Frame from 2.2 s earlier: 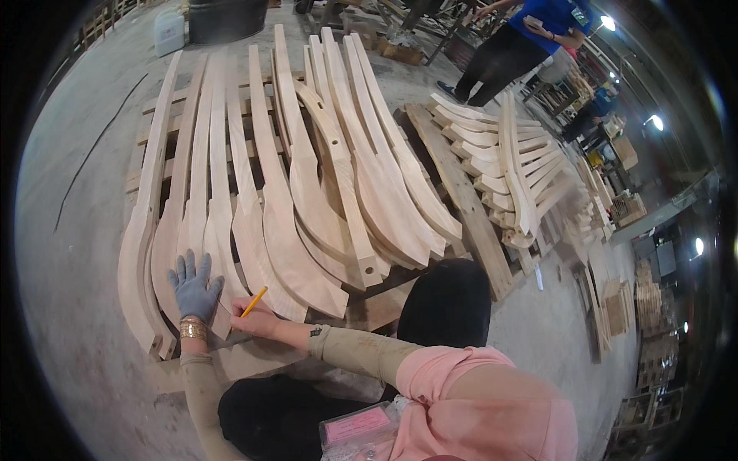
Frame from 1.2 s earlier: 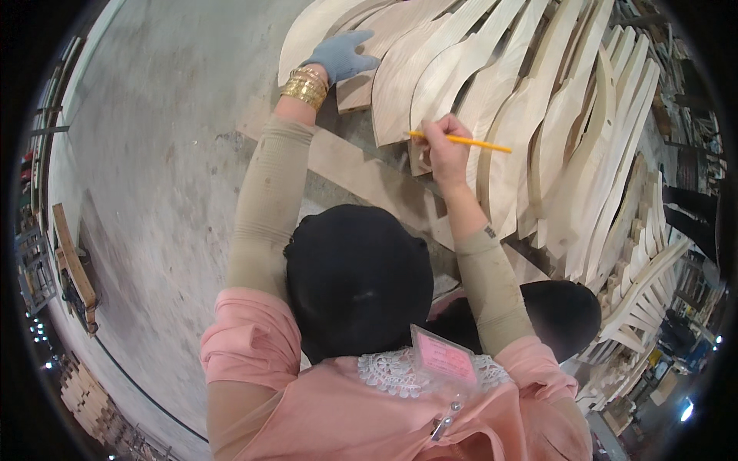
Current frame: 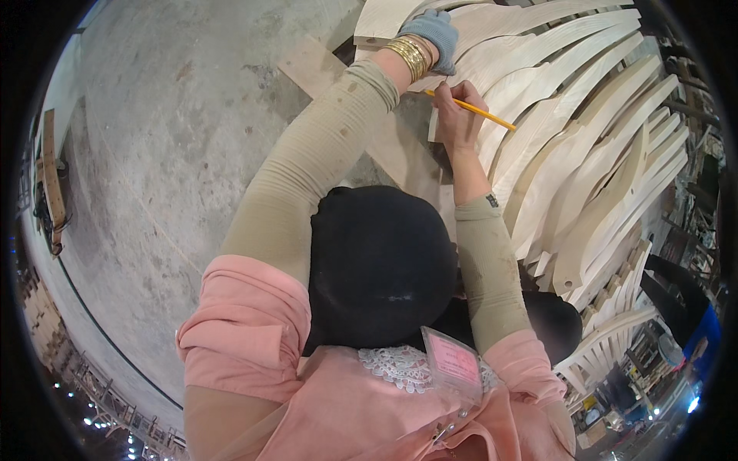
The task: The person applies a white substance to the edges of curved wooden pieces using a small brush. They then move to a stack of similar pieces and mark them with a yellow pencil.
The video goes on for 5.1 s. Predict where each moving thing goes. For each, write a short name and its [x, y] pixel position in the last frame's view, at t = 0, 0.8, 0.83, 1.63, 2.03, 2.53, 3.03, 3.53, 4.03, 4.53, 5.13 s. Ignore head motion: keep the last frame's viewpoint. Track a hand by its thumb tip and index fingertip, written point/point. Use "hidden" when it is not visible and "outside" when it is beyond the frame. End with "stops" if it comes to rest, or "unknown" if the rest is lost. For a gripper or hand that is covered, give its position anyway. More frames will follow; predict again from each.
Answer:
yellow pencil: [470, 108] [466, 105] [467, 105] [484, 119] [516, 150] [508, 153] [513, 160] [574, 150] [574, 68] [555, 47] [556, 49]
curved wooden chair leg: [383, 16] [383, 16] [383, 16] [383, 16] [383, 16] outside outside outside stops
left hand: [450, 70]/[448, 36] [455, 67]/[448, 33] [454, 68]/[448, 34] [456, 70]/[451, 37] [450, 60]/[443, 32] outside [448, 2]/outside [495, 65]/[497, 27] unknown
right hand: [442, 84]/[445, 98] [438, 85]/[443, 97] [438, 86]/[443, 97] [452, 93]/[456, 108] [492, 117]/[493, 132] [491, 126]/[492, 139] [497, 123]/[494, 141] [565, 110]/[559, 121] [560, 40]/[556, 53] [539, 28]/[537, 36] [538, 29]/[537, 36]

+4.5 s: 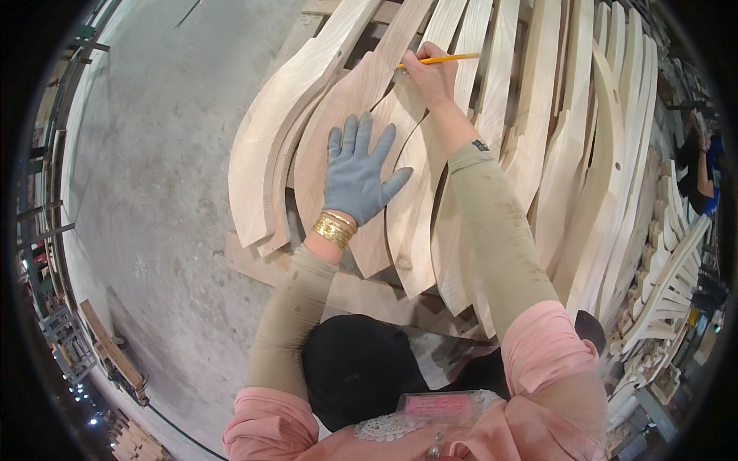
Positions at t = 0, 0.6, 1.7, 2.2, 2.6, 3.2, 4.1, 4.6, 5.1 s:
yellow pencil: [438, 60] [440, 60] [452, 65] [552, 103] [634, 137] [651, 149] [619, 120] [589, 126] [582, 134]
curved wooden chair leg: [319, 55] [319, 55] [319, 55] [319, 55] [319, 55] [319, 55] [319, 55] [351, 23] [312, 42]
right hand: [406, 55]/[412, 63] [406, 55]/[413, 63] [428, 46]/[431, 52] [536, 92]/[541, 89] [627, 124]/[624, 121] [652, 131]/[650, 126] [623, 110]/[622, 95] [568, 115]/[567, 92] [558, 114]/[549, 106]

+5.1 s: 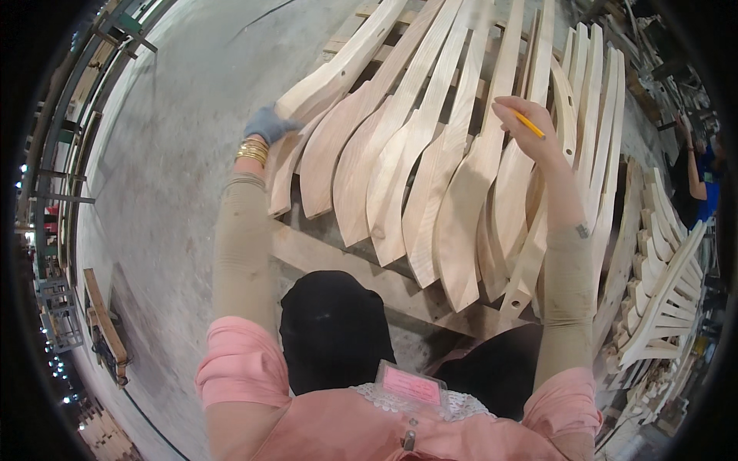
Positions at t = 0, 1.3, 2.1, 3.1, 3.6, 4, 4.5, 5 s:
yellow pencil: [522, 120] [522, 120] [493, 124] [388, 76] [380, 78] [383, 78] [381, 78] [390, 78]
curved wooden chair leg: [337, 71] [437, 92] stops
curved wooden chair leg: [293, 144] [367, 77] [352, 84] [342, 95] [339, 96] [340, 96] [340, 94] [352, 86]
left hand: [306, 126]/[282, 104] [338, 116]/[306, 96] [329, 130]/[299, 113] [337, 129]/[304, 114] [336, 130]/[304, 115] [335, 131]/[302, 115] [335, 131]/[302, 114] [341, 126]/[311, 110]
right hand: [496, 105]/[496, 105] [512, 101]/[515, 96] [472, 107]/[471, 113] [361, 78]/[367, 82] [357, 84]/[364, 89] [357, 86]/[363, 88] [355, 86]/[363, 88] [370, 68]/[376, 73]

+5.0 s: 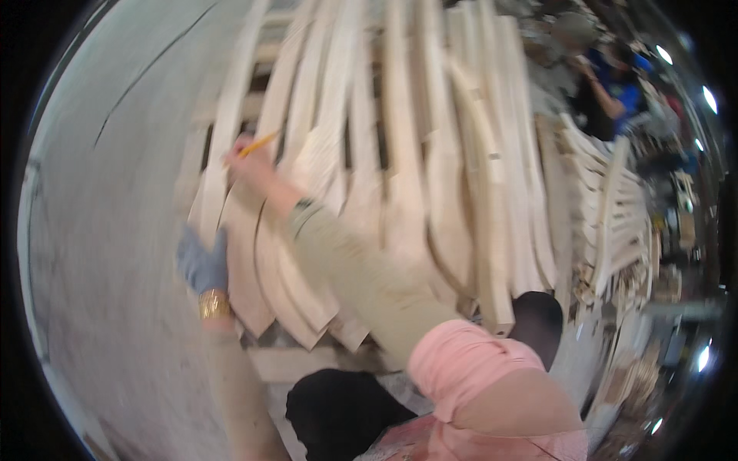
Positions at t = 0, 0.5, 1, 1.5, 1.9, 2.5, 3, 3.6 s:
yellow pencil: [253, 148] [432, 104] [541, 162] [552, 344] [575, 347] [532, 418] [521, 420] hidden
curved wooden chair leg: [216, 175] [211, 160] [203, 165] [232, 161] stops
left hand: [223, 226]/[185, 220] [212, 234]/[174, 230] [197, 224]/[163, 209] [386, 406]/[348, 359] [426, 438]/[416, 396] outside/[444, 452] [512, 410]/[494, 387] [546, 442]/[504, 430]
right hand: [227, 145]/[235, 148] [408, 87]/[409, 89] [536, 159]/[540, 155] [535, 341]/[540, 325] [559, 352]/[554, 341] [528, 422]/[524, 408] [523, 418]/[520, 411] [568, 441]/[548, 448]

